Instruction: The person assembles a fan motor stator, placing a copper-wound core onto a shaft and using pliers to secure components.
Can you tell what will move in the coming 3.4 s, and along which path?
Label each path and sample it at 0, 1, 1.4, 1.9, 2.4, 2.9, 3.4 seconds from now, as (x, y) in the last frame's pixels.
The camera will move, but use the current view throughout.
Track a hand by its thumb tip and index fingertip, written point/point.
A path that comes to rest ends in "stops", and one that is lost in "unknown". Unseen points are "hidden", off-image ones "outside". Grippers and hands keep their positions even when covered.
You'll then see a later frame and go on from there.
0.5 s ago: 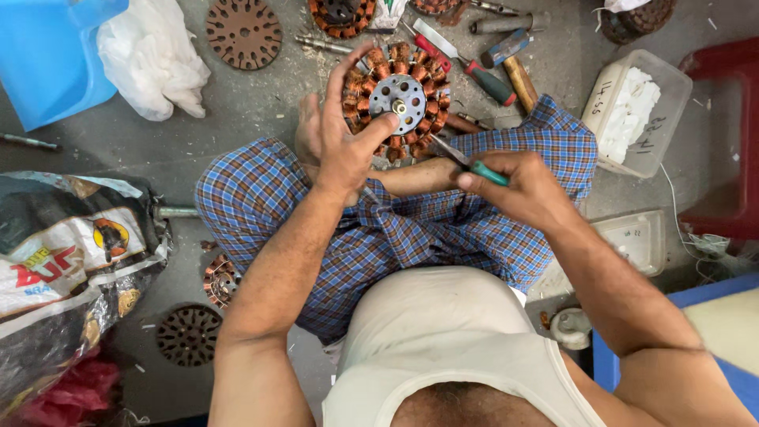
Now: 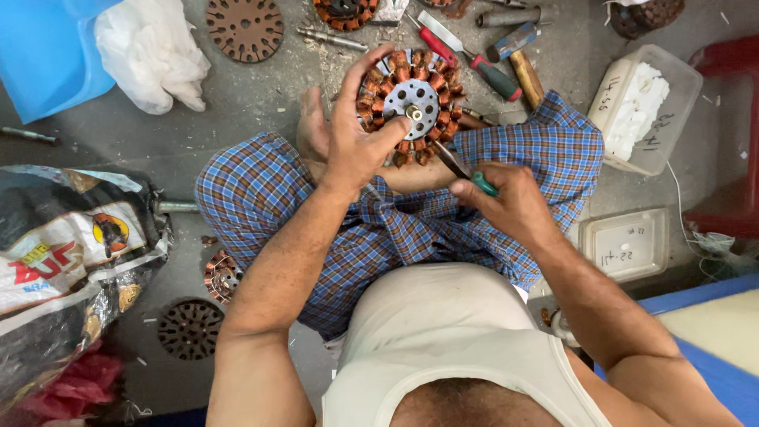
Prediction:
copper-wound fan stator on shaft: (410, 107) (421, 93) (395, 85) (384, 75) (399, 83) (407, 90) (420, 105)
green-handled pliers: (467, 173) (462, 192) (432, 176) (462, 157) (454, 166) (452, 166) (448, 199)
left hand: (407, 130)/(386, 56) (355, 107)/(375, 55) (393, 109)/(364, 70) (388, 100)/(359, 59) (401, 105)/(367, 70) (405, 115)/(371, 71) (410, 126)/(382, 72)
right hand: (454, 189)/(463, 197) (490, 190)/(470, 233) (427, 183)/(419, 197) (456, 177)/(446, 169) (447, 170)/(444, 181) (447, 170)/(448, 182) (472, 190)/(457, 233)

